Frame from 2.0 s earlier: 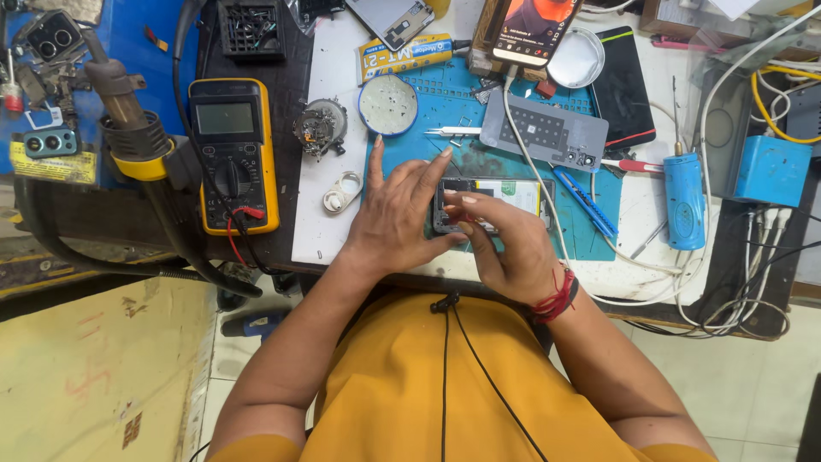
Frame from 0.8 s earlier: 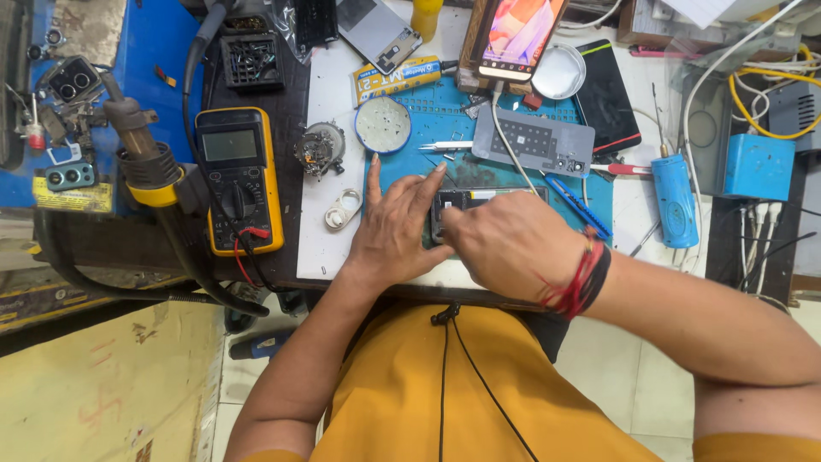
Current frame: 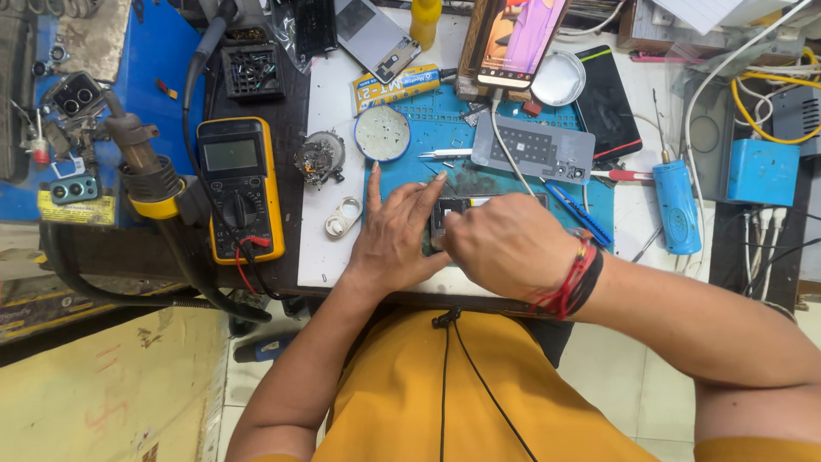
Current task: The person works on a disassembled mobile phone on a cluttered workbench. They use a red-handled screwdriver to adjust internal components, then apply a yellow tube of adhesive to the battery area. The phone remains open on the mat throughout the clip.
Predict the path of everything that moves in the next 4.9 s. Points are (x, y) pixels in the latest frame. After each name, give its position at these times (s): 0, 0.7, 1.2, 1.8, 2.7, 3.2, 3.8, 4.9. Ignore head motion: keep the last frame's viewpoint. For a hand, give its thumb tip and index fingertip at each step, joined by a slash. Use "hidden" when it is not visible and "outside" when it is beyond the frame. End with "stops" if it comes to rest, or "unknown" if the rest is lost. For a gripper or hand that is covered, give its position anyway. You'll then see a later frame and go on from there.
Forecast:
red-handled screwdriver: hidden hidden (519, 163) (493, 150) (477, 209) (466, 211) (452, 228) hidden
opened phone with exposed battery: (488, 218) (488, 219) (474, 221) (466, 219) (467, 224) stops
left hand: (457, 256)/(439, 172) (453, 253)/(442, 174) (445, 244)/(425, 183) (425, 212)/(415, 191) (434, 226)/(432, 214) (461, 258)/(429, 175) stops
right hand: (458, 235)/(474, 236) (449, 244)/(456, 223) (505, 169)/(535, 138) (486, 153)/(518, 125) (476, 216)/(496, 181) (473, 218)/(475, 190) (451, 224)/(452, 208) (466, 222)/(475, 209)

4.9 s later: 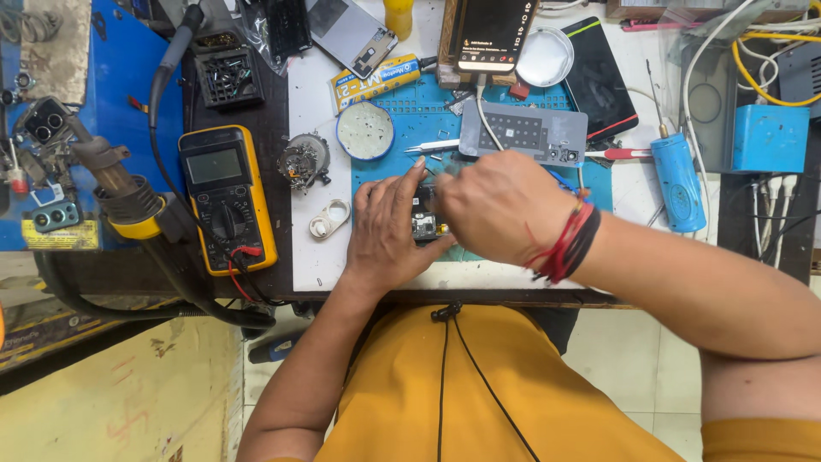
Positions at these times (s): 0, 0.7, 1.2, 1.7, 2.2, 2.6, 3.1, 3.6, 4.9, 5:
red-handled screwdriver: hidden hidden (451, 110) (475, 149) (464, 178) (448, 198) (434, 216) hidden hidden hidden
left hand: (454, 242)/(418, 161) (455, 241)/(416, 161) (434, 212)/(400, 159) (421, 204)/(408, 176) (420, 210)/(416, 198) (451, 240)/(417, 166) (452, 243)/(418, 155) (450, 241)/(417, 156) (445, 238)/(423, 159) (449, 243)/(422, 161)
right hand: (454, 211)/(464, 196) (439, 203)/(460, 196) (441, 117)/(450, 97) (475, 148)/(490, 120) (461, 184)/(477, 152) (460, 207)/(457, 178) (449, 225)/(439, 204) (446, 243)/(452, 234) (445, 239)/(450, 229) (430, 226)/(461, 223)

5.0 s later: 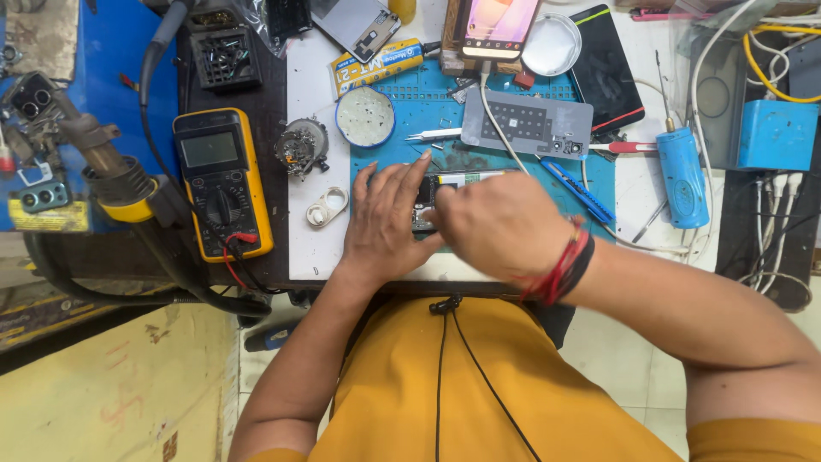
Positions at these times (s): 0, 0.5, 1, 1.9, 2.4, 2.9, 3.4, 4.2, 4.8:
red-handled screwdriver: hidden (458, 98) (480, 138) (471, 175) (450, 188) (431, 198) hidden hidden hidden
left hand: (450, 237)/(425, 152) (447, 230)/(406, 150) (422, 196)/(406, 171) (424, 203)/(421, 191) (425, 202)/(423, 187) (378, 193)/(383, 162) (380, 192)/(387, 162) (393, 187)/(387, 157) (392, 188)/(381, 146)
right hand: (431, 219)/(463, 218) (456, 100)/(472, 73) (492, 130)/(514, 101) (475, 179)/(495, 146) (457, 192)/(465, 163) (446, 211)/(432, 188) (424, 229)/(422, 209) (439, 215)/(457, 209) (446, 230)/(446, 220)

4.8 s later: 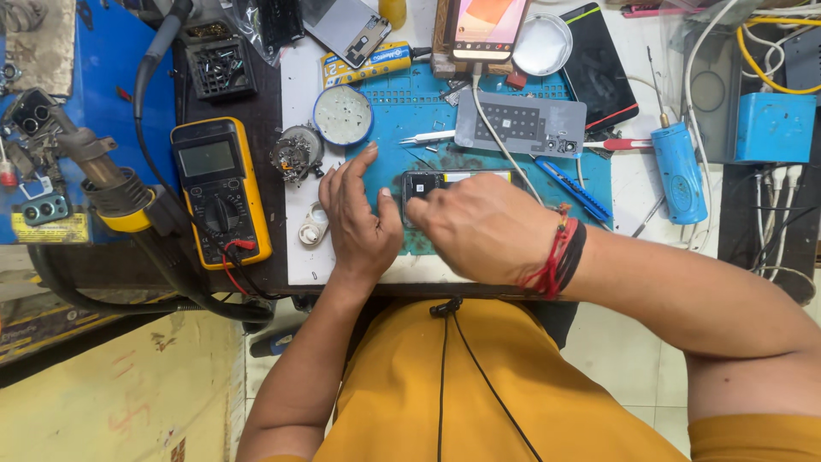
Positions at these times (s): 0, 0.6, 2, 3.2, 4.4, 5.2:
red-handled screwdriver: hidden (439, 104) (441, 184) hidden hidden (487, 115)
opened phone with exposed battery: (459, 200) (459, 200) (451, 195) (451, 197) (459, 196) (427, 202)
left hand: (382, 194)/(370, 153) (388, 197)/(388, 170) (410, 201)/(406, 189) (438, 232)/(394, 144) (443, 236)/(399, 145) (422, 206)/(404, 180)
right hand: (433, 233)/(433, 224) (433, 105)/(440, 82) (447, 190)/(444, 166) (432, 200)/(437, 187) (427, 183)/(438, 173) (488, 114)/(509, 86)

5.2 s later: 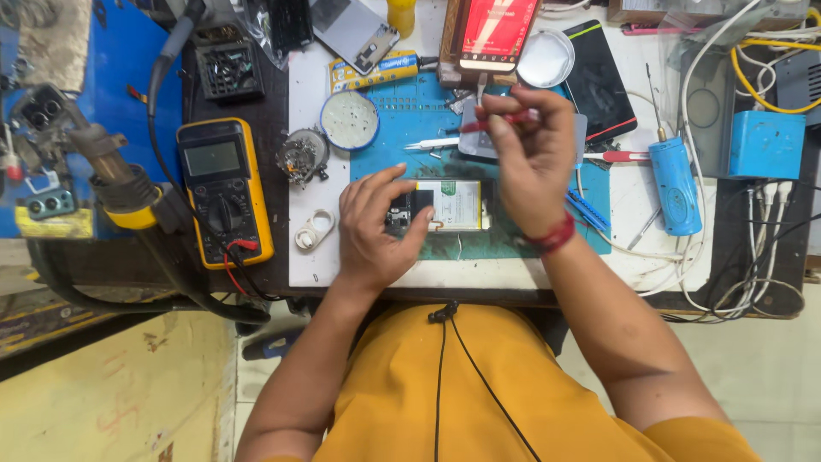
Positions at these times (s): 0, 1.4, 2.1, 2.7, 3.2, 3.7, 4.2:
red-handled screwdriver: (495, 123) (510, 200) (504, 204) (505, 205) (506, 202) (506, 205) (501, 209)
left hand: (429, 211)/(412, 185) (454, 212)/(456, 203) stops
right hand: (497, 123)/(518, 97) (517, 205)/(540, 175) (510, 214)/(525, 186) (510, 214)/(528, 185) (504, 208)/(527, 179) (510, 210)/(532, 185) (497, 212)/(516, 185)

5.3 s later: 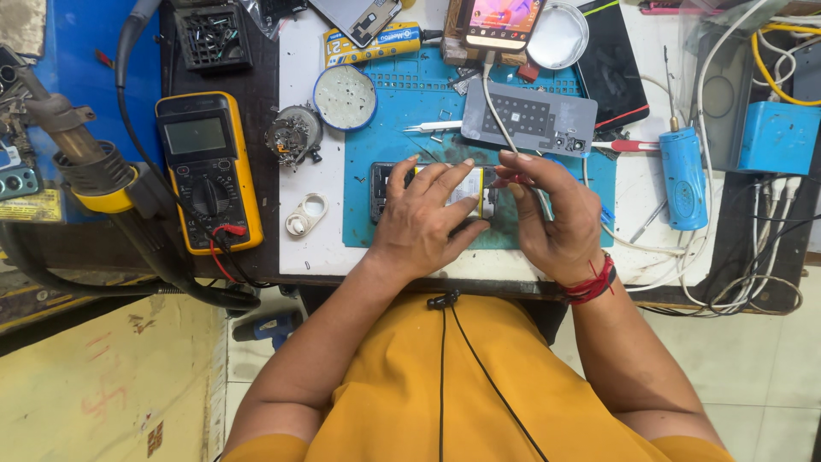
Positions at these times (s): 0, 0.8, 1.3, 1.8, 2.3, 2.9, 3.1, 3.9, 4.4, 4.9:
red-handled screwdriver: (511, 180) (503, 180) hidden hidden hidden (498, 135) (480, 85) (459, 104) (515, 151) (509, 180)
left hand: (484, 227)/(470, 205) (480, 224)/(471, 201) (485, 225)/(473, 202) (482, 225)/(469, 207) (483, 226)/(474, 205) (482, 223)/(467, 207) (482, 220)/(468, 209) (462, 202)/(448, 203) (446, 188)/(430, 163) (449, 196)/(450, 182)
right hand: (513, 183)/(516, 157) (504, 172)/(552, 180) (508, 183)/(544, 175) (497, 196)/(513, 180) (504, 173)/(543, 187) (491, 141)/(511, 133) (464, 85)/(472, 56) (460, 106)/(473, 76) (533, 153)/(554, 123) (517, 190)/(537, 160)

